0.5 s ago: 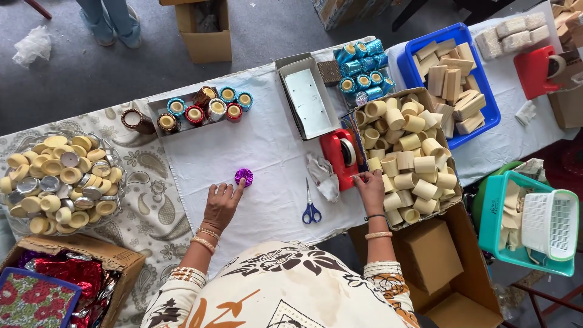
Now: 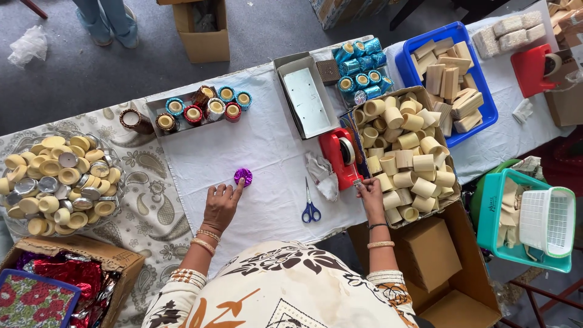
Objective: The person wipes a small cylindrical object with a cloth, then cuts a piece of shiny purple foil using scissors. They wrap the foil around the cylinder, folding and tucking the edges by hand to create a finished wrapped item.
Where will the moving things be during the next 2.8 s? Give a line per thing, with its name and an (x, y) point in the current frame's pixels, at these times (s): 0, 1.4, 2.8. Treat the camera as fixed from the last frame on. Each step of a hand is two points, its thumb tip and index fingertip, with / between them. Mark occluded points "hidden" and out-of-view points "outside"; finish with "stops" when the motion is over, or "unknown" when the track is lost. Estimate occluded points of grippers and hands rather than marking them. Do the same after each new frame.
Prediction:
left hand: (232, 192)/(243, 178) (238, 199)/(245, 185) (246, 178)/(243, 172)
right hand: (360, 182)/(364, 180) (250, 179)/(253, 178) (250, 178)/(256, 170)

